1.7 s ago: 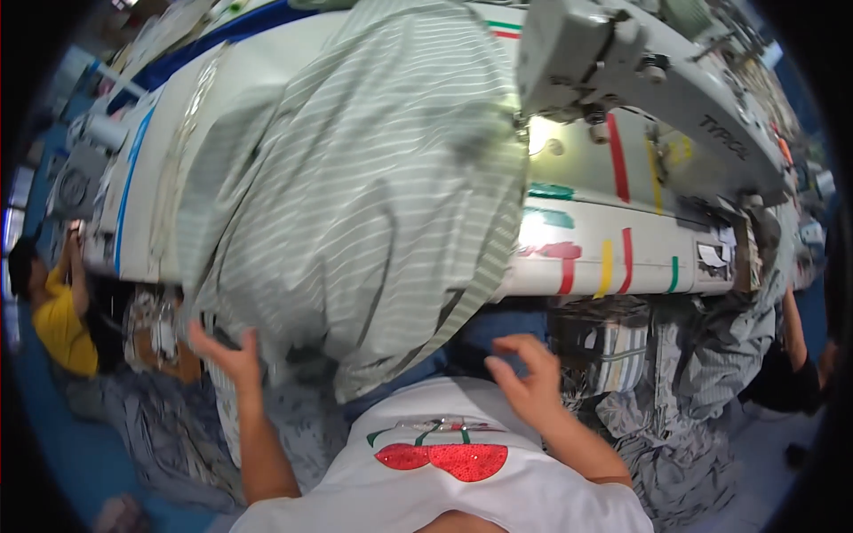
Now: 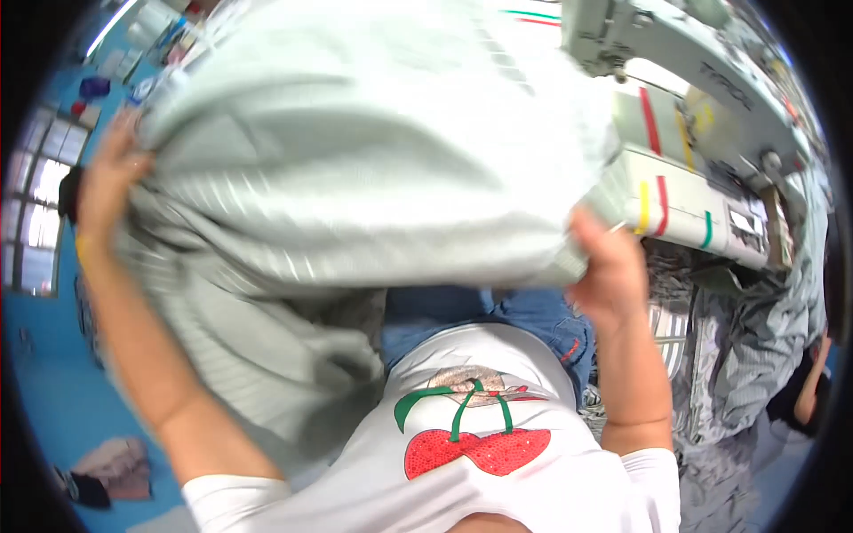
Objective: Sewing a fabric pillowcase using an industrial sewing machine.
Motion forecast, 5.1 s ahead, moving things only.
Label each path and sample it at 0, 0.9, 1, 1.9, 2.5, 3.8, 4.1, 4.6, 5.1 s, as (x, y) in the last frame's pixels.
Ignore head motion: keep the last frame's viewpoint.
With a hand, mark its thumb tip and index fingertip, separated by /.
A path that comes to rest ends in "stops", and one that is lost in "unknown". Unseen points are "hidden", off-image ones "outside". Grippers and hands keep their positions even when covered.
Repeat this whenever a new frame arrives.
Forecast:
green striped and leaf-print pillowcase fabric: (360, 173) (426, 144) (411, 154) (427, 170) (416, 171) (433, 169) stops
narrow leaf-print fabric strip: hidden (547, 194) (547, 194) (547, 194) (547, 194) (560, 207) (600, 223) (580, 253) (534, 256)
left hand: (116, 185)/(106, 149) (415, 214)/(414, 191) (442, 297)/(449, 273) (224, 6)/(214, 14) (360, 83)/(357, 56) (501, 327)/(519, 315) (475, 299)/(491, 269) (527, 328)/(543, 314) (512, 332)/(524, 323)
right hand: (581, 220)/(555, 184) (440, 314)/(435, 296) (450, 321)/(446, 301) (528, 317)/(557, 326) (471, 333)/(468, 315) (561, 260)/(552, 241) (616, 315)/(604, 292) (578, 382)/(562, 384) (508, 379)/(511, 390)

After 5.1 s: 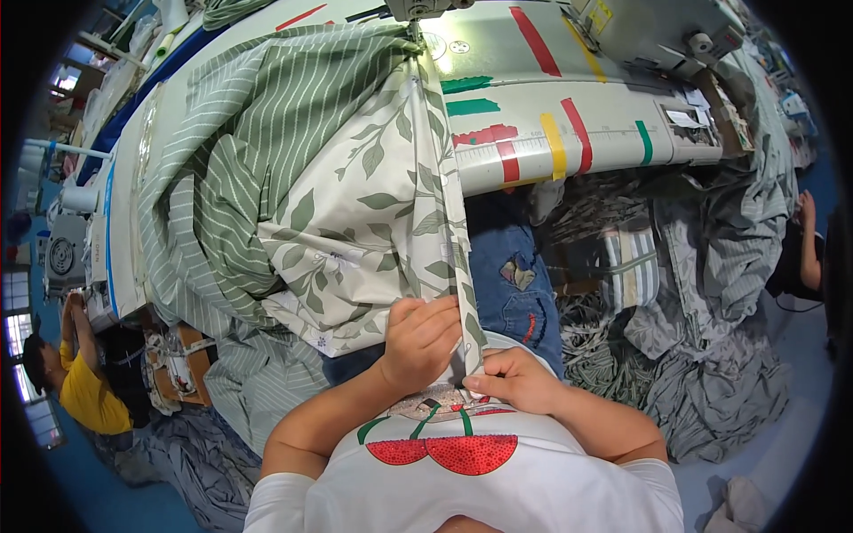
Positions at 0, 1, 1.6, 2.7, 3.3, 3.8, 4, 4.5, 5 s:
green striped and leaf-print pillowcase fabric: (313, 187) (316, 181) (299, 179) (273, 177) (320, 197) (327, 201) (334, 186) (336, 160) (353, 142)
narrow leaf-print fabric strip: (457, 240) (454, 221) (454, 177) (445, 188) hidden hidden hidden hidden hidden
left hand: (455, 336)/(463, 323) (454, 344)/(465, 333) (248, 107)/(231, 85) (82, 272)/(49, 220) (465, 404)/(462, 402) (209, 170)/(178, 170) (185, 144)/(171, 152) (371, 28)/(354, 17) (385, 27)/(390, 19)
right hand: (467, 386)/(476, 395) (475, 309)/(469, 294) (481, 305)/(465, 291) (481, 311)/(462, 299) (482, 315)/(476, 303) (481, 306)/(478, 307) (476, 310)/(475, 309) (471, 308)/(479, 312) (481, 316)/(481, 317)

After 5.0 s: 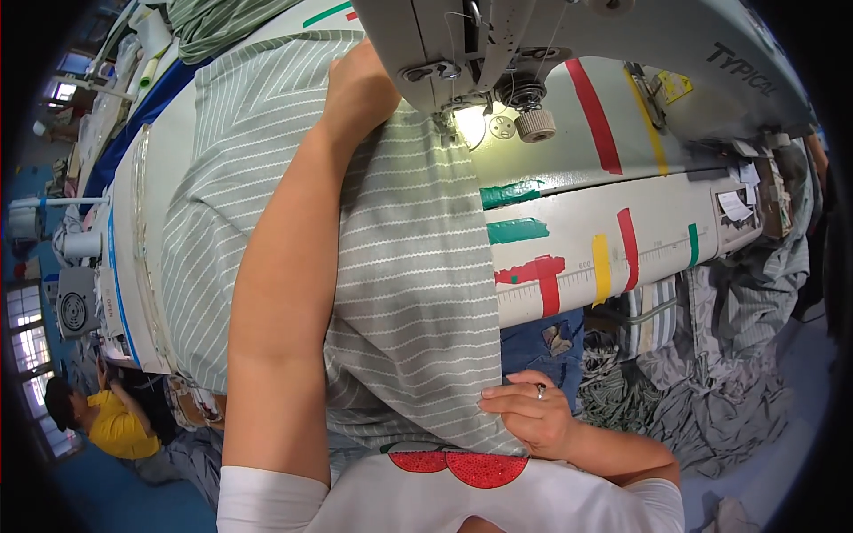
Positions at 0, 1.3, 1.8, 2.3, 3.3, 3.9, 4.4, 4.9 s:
green striped and leaf-print pillowcase fabric: (373, 253) (372, 269) (378, 263) (368, 224) (339, 180) (335, 220) (279, 299) (275, 184)
left hand: (399, 68)/(404, 56) (419, 88)/(409, 57) (405, 85)/(402, 75) (411, 40)/(408, 30) (387, 8)/outside (280, 376)/(235, 375) (62, 347)/(64, 328) unknown
right hand: (504, 421)/(505, 423) (508, 420)/(521, 423) (505, 417)/(525, 416) (507, 386)/(521, 386) (495, 271)/(481, 263) (428, 369)/(428, 325) (524, 351)/(509, 286) (449, 415)/(440, 380)

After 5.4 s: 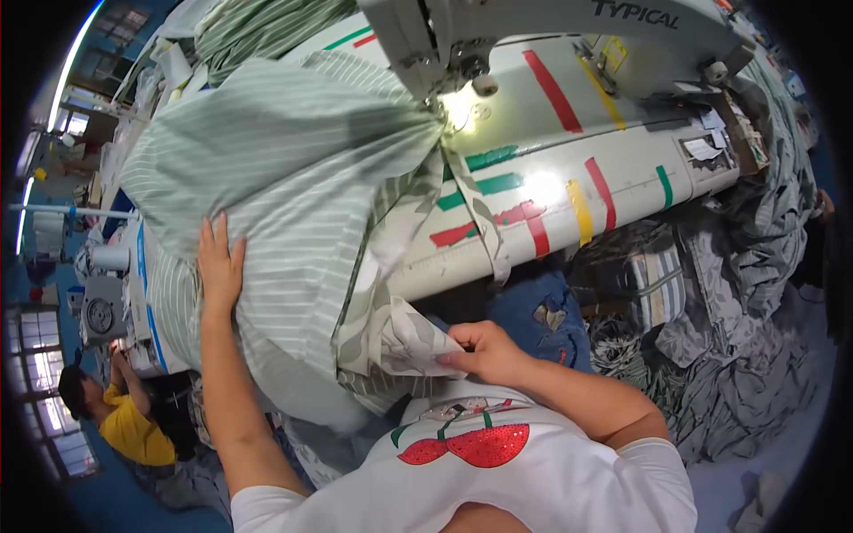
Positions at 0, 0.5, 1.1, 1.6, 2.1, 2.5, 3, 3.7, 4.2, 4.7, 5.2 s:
green striped and leaf-print pillowcase fabric: (293, 220) (311, 248) (315, 230) (313, 240) (308, 253) (321, 253) (327, 244) (331, 244) (327, 241) (316, 238) (330, 237)
narrow leaf-print fabric strip: (482, 220) (482, 220) (482, 220) (493, 241) (497, 286) (486, 290) (486, 276) (482, 276) (475, 248) (477, 243) (479, 240)
left hand: (245, 241)/(230, 210) (373, 352)/(360, 325) (337, 317)/(329, 264) (454, 330)/(461, 315) (451, 330)/(449, 313) (489, 341)/(494, 330) (480, 336)/(490, 335) (482, 350)/(486, 346) (485, 359)/(489, 347) (368, 296)/(348, 261) (326, 320)/(319, 317)
right hand: (443, 366)/(443, 346) (438, 331)/(440, 311) (447, 335)/(440, 317) (499, 305)/(497, 291) (531, 408)/(518, 408) (506, 441)/(507, 442) (493, 425)/(491, 430) (527, 350)/(530, 336) (498, 322)/(490, 312) stops

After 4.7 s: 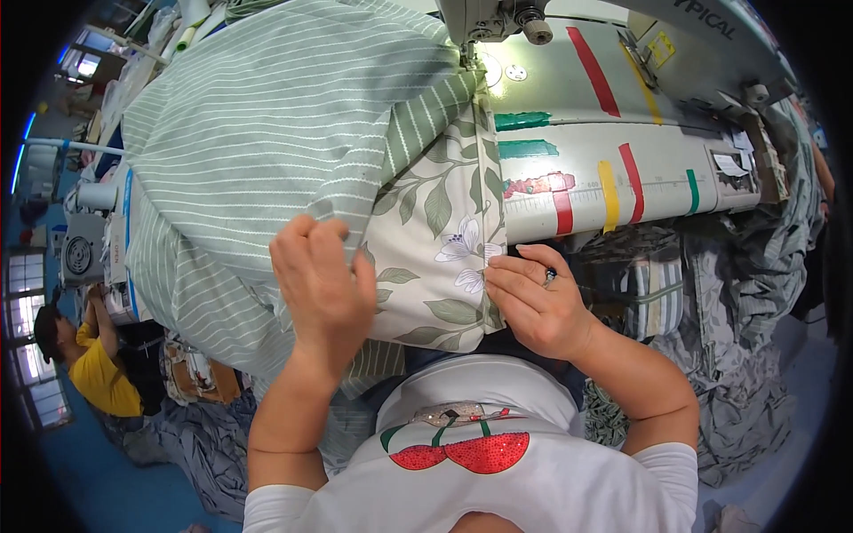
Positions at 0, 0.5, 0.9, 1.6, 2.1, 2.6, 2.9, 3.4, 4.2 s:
green striped and leaf-print pillowcase fabric: (307, 180) (323, 174) (338, 186) (325, 177) (296, 147) (302, 128) (384, 142) (381, 127) (335, 104)
left hand: (357, 254)/(339, 210) (304, 272)/(296, 268) (463, 350)/(466, 341) (478, 182)/(494, 165) (444, 49)/(444, 32) (449, 44)/(453, 33) (446, 20)/(443, 12) (441, 9)/outside (333, 164)/(315, 111)
right hand: (504, 299)/(493, 289) (504, 297)/(492, 283) (505, 303)/(496, 290) (514, 305)/(511, 296) (522, 311)/(516, 306) (531, 300)/(530, 298) (531, 255)/(528, 251) (516, 178)/(503, 164) (513, 156)/(501, 146)

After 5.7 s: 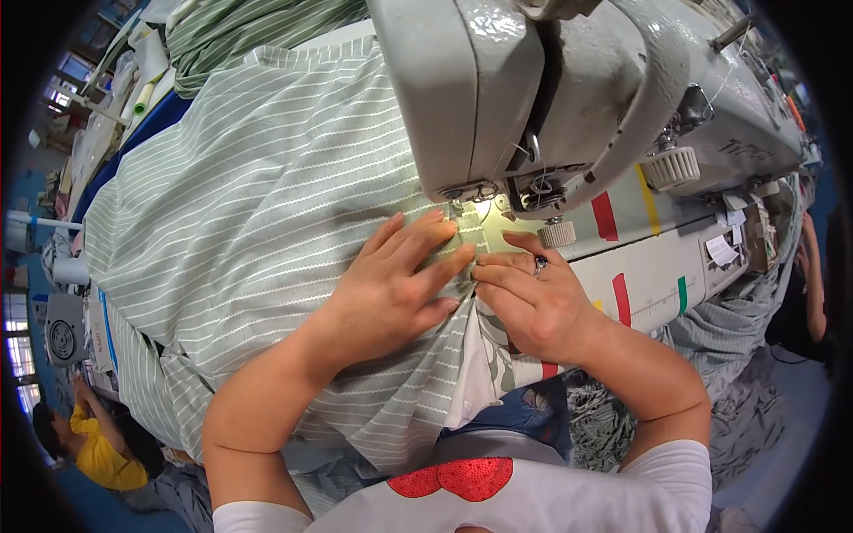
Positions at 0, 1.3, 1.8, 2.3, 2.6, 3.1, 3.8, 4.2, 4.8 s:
green striped and leaf-print pillowcase fabric: (287, 253) (283, 228) (284, 227) (282, 229) stops
left hand: (438, 300)/(470, 250) (426, 276)/(454, 235) (432, 271)/(462, 230) (431, 270)/(463, 231) (432, 281)/(464, 241) stops
right hand: (497, 306)/(487, 291) (496, 276)/(478, 251) (506, 274)/(486, 253) (543, 209)/(549, 206) (540, 213)/(551, 212) (543, 213)/(536, 198) (544, 213)/(537, 194) (539, 219)/(526, 191) (538, 210)/(536, 201)

